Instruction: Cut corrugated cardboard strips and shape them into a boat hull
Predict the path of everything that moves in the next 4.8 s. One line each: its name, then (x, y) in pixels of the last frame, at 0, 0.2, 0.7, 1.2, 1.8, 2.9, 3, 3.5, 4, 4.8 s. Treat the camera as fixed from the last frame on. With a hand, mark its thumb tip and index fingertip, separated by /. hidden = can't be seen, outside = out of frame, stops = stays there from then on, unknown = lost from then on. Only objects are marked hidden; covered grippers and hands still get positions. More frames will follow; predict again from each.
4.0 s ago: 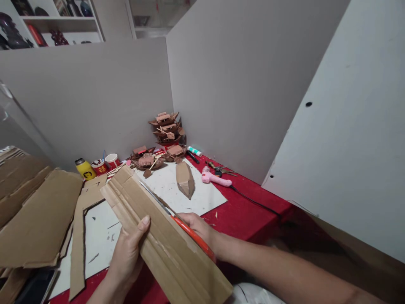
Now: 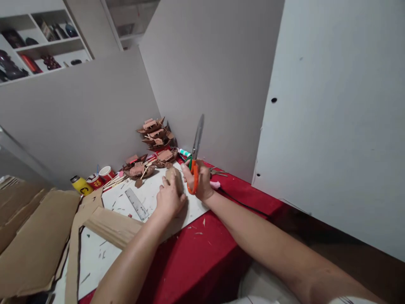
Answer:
orange and green scissors: (194, 157) (194, 156) (194, 155) (191, 158) (174, 170) (140, 196) (140, 197) (142, 200) (148, 195) (145, 241)
creased rectangular cardboard piece: (115, 227) (115, 227) (115, 227) (115, 227) (123, 225) (111, 216) (116, 220) (125, 225) (75, 222) (63, 230)
cardboard boat hull: (174, 178) (169, 174) (162, 180) (165, 181) (162, 187) stops
left hand: (186, 194)/(173, 172) (168, 185)/(163, 175) (154, 183)/(152, 182) (152, 182)/(151, 180) (99, 216)/(97, 214) (122, 228)/(113, 218) (125, 230)/(120, 219) (139, 245)/(146, 231) (120, 231)/(121, 222) (109, 234)/(118, 231)
right hand: (179, 164)/(184, 166) (179, 166)/(185, 168) (181, 164)/(186, 166) (178, 166)/(184, 168) (167, 183)/(173, 183) (135, 216)/(142, 209) (134, 219)/(142, 211) (134, 219)/(142, 214) (145, 207)/(154, 210) (145, 263)/(154, 256)

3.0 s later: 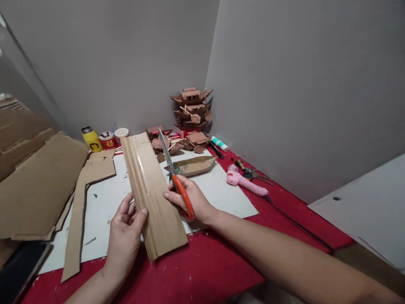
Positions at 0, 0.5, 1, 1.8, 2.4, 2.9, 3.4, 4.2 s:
orange and green scissors: (173, 173) (177, 177) (186, 174) (177, 230) (174, 229) (173, 231) (175, 229) (177, 233)
creased rectangular cardboard piece: (152, 194) (152, 201) (91, 179) (76, 186) (78, 187) (78, 190) stops
left hand: (148, 206)/(138, 190) (166, 231)/(171, 214) (142, 205)/(139, 193) (134, 208)/(141, 206) (133, 210)/(141, 207) (133, 211)/(141, 205) (136, 212)/(142, 208) (138, 214)/(143, 208)
right hand: (163, 197)/(171, 190) (163, 198)/(172, 194) (180, 188)/(186, 193) (183, 262)/(185, 250) (179, 264)/(180, 247) (179, 261)/(181, 250) (181, 263)/(184, 247) (177, 257)/(190, 257)

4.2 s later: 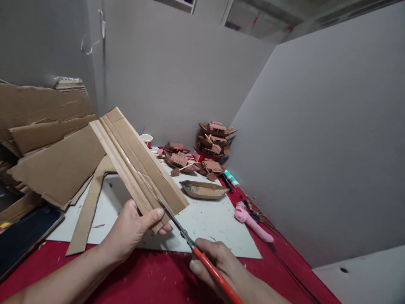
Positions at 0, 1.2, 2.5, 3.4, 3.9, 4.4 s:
orange and green scissors: (190, 242) (199, 253) (200, 254) (203, 260) (205, 265) (205, 266)
creased rectangular cardboard piece: (137, 169) (129, 158) hidden (146, 189) (149, 192) (152, 200)
right hand: (189, 263)/(197, 270) (203, 274)/(210, 286) (202, 275)/(211, 284) (199, 284)/(192, 271) (192, 297)/(189, 294) (189, 284)/(173, 250)

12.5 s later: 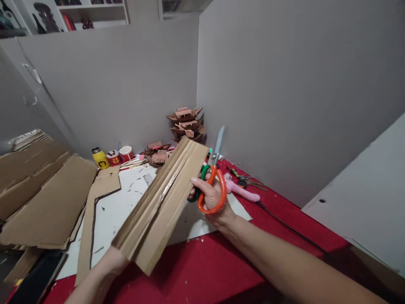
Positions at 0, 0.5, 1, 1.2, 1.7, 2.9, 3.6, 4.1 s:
orange and green scissors: (213, 166) (208, 172) (227, 162) (210, 164) (195, 182) (170, 219) (173, 216) (173, 214)
creased rectangular cardboard piece: (165, 201) (154, 211) (120, 184) (135, 194) (119, 208) (67, 231) (92, 216) (95, 216)
right hand: (191, 177)/(198, 178) (186, 182)/(192, 183) (201, 168)/(204, 174) (196, 168)/(194, 176) (179, 197)/(185, 197) (170, 241)/(175, 239) (169, 228)/(181, 233) (169, 225)/(180, 235)

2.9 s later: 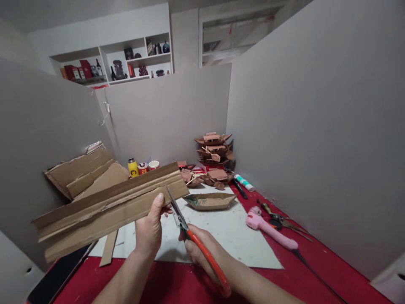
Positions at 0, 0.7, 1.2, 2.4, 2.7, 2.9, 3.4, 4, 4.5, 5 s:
orange and green scissors: (184, 227) (187, 226) (188, 225) (188, 223) (185, 223) (186, 221) (185, 223) (183, 224) (187, 214) (187, 215)
creased rectangular cardboard piece: (116, 209) (128, 205) (131, 205) (132, 188) (138, 188) (134, 188) (137, 187) (134, 184) stops
left hand: (162, 195)/(162, 196) (165, 196)/(166, 195) (169, 199)/(170, 203) (164, 196)/(161, 198) (158, 198)/(153, 202) (157, 199)/(154, 198) (152, 199)/(153, 198) (154, 200)/(161, 192) (164, 197)/(165, 199) (164, 199)/(165, 202)
right hand: (182, 244)/(187, 248) (183, 235)/(193, 246) (183, 233)/(192, 247) (184, 228)/(196, 244) (182, 233)/(193, 238) (182, 230)/(194, 234) (181, 234)/(193, 240) (180, 233)/(191, 239) (184, 224)/(197, 222) (184, 223)/(196, 224)

